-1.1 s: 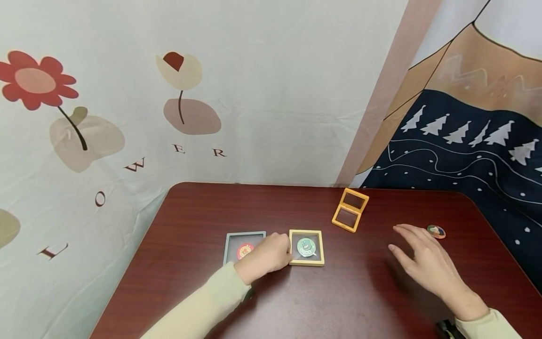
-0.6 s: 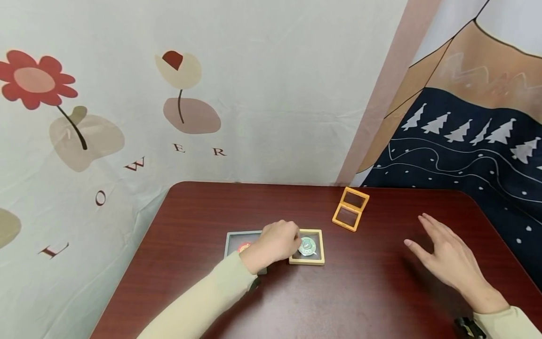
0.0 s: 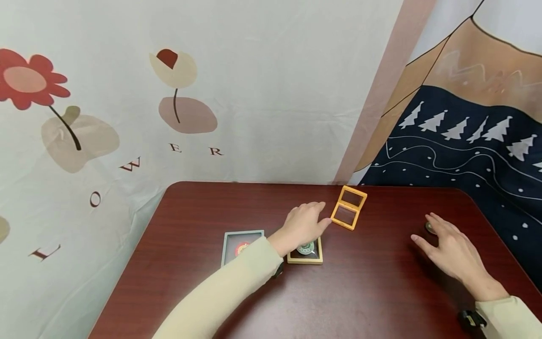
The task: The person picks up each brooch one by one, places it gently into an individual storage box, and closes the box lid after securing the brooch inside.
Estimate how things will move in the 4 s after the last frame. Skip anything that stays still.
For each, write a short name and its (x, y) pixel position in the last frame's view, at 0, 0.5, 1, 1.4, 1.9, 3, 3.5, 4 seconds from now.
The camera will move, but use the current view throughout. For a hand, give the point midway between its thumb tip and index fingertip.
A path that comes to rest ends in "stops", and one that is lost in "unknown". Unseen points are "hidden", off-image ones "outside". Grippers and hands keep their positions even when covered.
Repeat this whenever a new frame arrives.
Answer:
orange hinged storage box: (349, 207) (349, 207) (349, 207) (350, 207) (350, 209) (352, 221) (355, 227) (358, 231)
dark round portrait brooch: (431, 228) (431, 228) (431, 228) (432, 227) (432, 228) (434, 225) (423, 225) (412, 225)
left hand: (321, 212) (329, 211) (331, 215) (328, 219) (329, 218) (332, 234) (334, 240) (338, 244)
right hand: (414, 225) (419, 224) (421, 225) (426, 225) (427, 228) (426, 224) (414, 225) (403, 225)

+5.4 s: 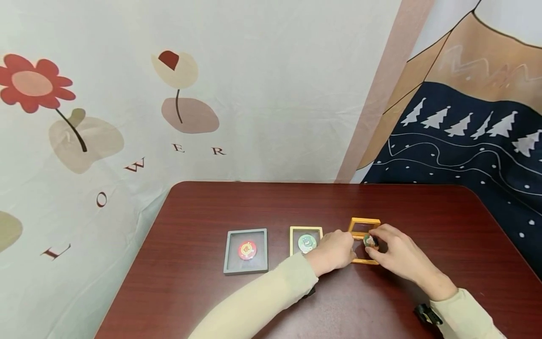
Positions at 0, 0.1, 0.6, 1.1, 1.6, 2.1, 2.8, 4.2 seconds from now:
right hand: (361, 242) (359, 244) (355, 247) (356, 246) (373, 223) (366, 224) (370, 235) (369, 258)

